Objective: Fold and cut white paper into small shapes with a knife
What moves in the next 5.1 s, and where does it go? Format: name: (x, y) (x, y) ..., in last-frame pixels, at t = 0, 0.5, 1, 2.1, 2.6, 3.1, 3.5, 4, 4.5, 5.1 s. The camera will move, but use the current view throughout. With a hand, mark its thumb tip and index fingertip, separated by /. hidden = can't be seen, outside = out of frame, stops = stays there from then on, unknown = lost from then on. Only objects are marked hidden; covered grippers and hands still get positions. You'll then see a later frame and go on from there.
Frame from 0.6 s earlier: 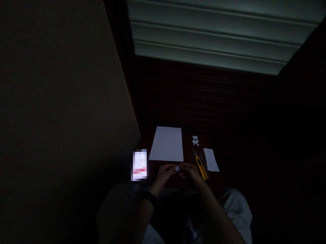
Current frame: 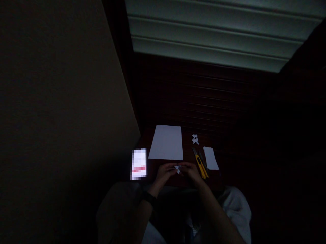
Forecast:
small folded white paper shape: (178, 169) (178, 171) (178, 173) (179, 175) (180, 176) (179, 175) (179, 174) (178, 173) (179, 173) (181, 173)
left hand: (178, 170)/(177, 164) (177, 172)/(177, 167) (178, 172)/(178, 170) (179, 174)/(178, 173) (179, 174)/(178, 173) (179, 173)/(179, 173) (179, 173)/(177, 170) (178, 172)/(176, 170) (178, 171)/(177, 170) (181, 174)/(179, 171)
right hand: (180, 168)/(179, 165) (180, 171)/(179, 168) (180, 173)/(180, 170) (180, 173)/(181, 173) (181, 172)/(181, 173) (181, 173)/(181, 173) (181, 171)/(182, 171) (180, 172)/(179, 171) (180, 171)/(180, 171) (182, 171)/(182, 170)

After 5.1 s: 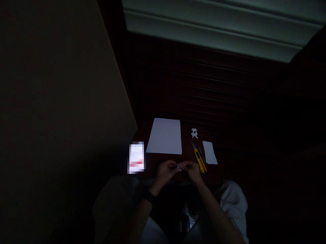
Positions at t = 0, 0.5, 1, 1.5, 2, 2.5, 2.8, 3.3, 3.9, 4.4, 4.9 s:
left hand: (180, 168)/(177, 165) (180, 169)/(179, 167) (181, 170)/(179, 166) (179, 167)/(179, 164) (181, 168)/(179, 164) (179, 164)/(179, 169) (178, 163)/(178, 169) (180, 163)/(178, 169) (177, 161)/(177, 166) (179, 168)/(180, 168) (175, 160)/(177, 161)
right hand: (180, 165)/(180, 164) (182, 166)/(182, 166) (181, 166)/(183, 163) (181, 165)/(181, 163) (181, 165)/(183, 161) (181, 165)/(184, 162) (182, 164)/(184, 162) (182, 164)/(185, 162) (186, 158)/(182, 162) (180, 164)/(181, 164) (180, 163)/(184, 162)

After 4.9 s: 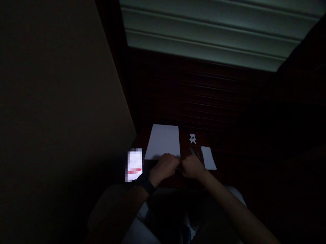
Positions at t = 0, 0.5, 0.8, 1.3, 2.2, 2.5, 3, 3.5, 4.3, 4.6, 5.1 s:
small folded white paper shape: hidden hidden hidden (178, 162) (180, 161) (179, 161) (181, 165) (179, 168) stops
left hand: (174, 166)/(176, 168) (175, 165)/(180, 163) (177, 165)/(178, 168) (176, 160)/(176, 167) (180, 167)/(180, 166) (178, 166)/(178, 167) (180, 168)/(180, 170) (180, 169)/(179, 172) (182, 172)/(180, 174) (181, 171)/(179, 173) (182, 172)/(179, 171)
right hand: (178, 169)/(183, 169) (182, 168)/(187, 168) (182, 169)/(185, 170) (180, 169)/(181, 163) (183, 162)/(183, 167) (182, 163)/(181, 163) (182, 164)/(183, 165) (182, 166)/(181, 167) (180, 168)/(180, 167) (181, 168)/(179, 167) (183, 170)/(179, 164)

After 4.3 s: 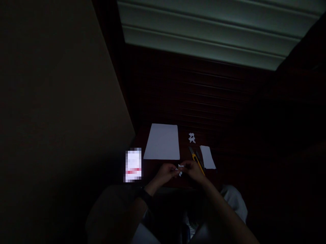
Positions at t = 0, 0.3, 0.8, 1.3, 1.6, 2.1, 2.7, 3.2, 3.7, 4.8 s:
small folded white paper shape: (180, 169) (180, 169) (180, 169) (180, 169) (179, 167) (181, 167) (181, 162) (181, 162) (183, 155) (184, 143)
left hand: (181, 172)/(179, 174) (180, 171)/(179, 172) (181, 172)/(179, 171) (180, 171)/(179, 167) (178, 171)/(178, 168) (181, 170)/(180, 166) (179, 166)/(178, 163) (179, 162)/(180, 162) (175, 158)/(175, 158) (174, 170)/(176, 168)
right hand: (180, 168)/(179, 167) (180, 168)/(178, 166) (182, 170)/(178, 163) (184, 169)/(181, 161) (186, 172)/(179, 164) (182, 167)/(183, 160) (183, 163)/(184, 157) (183, 163)/(184, 158) (186, 157)/(188, 152) (180, 151)/(182, 143)

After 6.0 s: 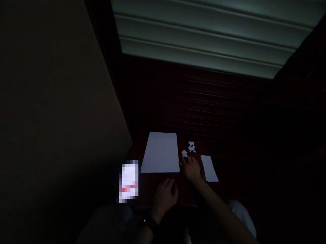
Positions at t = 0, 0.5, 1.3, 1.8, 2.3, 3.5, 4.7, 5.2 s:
small folded white paper shape: hidden (183, 155) (183, 155) (183, 155) (182, 155) (182, 153) (194, 151) (195, 144)

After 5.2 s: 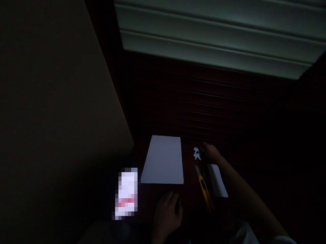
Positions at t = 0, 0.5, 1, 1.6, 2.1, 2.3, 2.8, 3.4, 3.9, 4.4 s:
large white paper sheet: (164, 159) (164, 159) (164, 159) (164, 159) (164, 159) (164, 159) (164, 159) (165, 160) (166, 159) (171, 195)
left hand: (178, 203)/(180, 198) (178, 203)/(180, 197) (178, 202)/(180, 197) (172, 191)/(172, 176) (167, 183)/(167, 170) (167, 184)/(168, 171) (165, 185)/(169, 176) (159, 185)/(165, 181) (164, 185)/(165, 183) outside/(185, 237)
right hand: (206, 151)/(202, 147) (207, 152)/(203, 147) (210, 181)/(208, 175) (190, 205)/(185, 199) (191, 207)/(185, 201) (191, 208)/(185, 202) (191, 208)/(184, 202) (191, 208)/(184, 202) (190, 205)/(186, 203) (194, 203)/(189, 198)

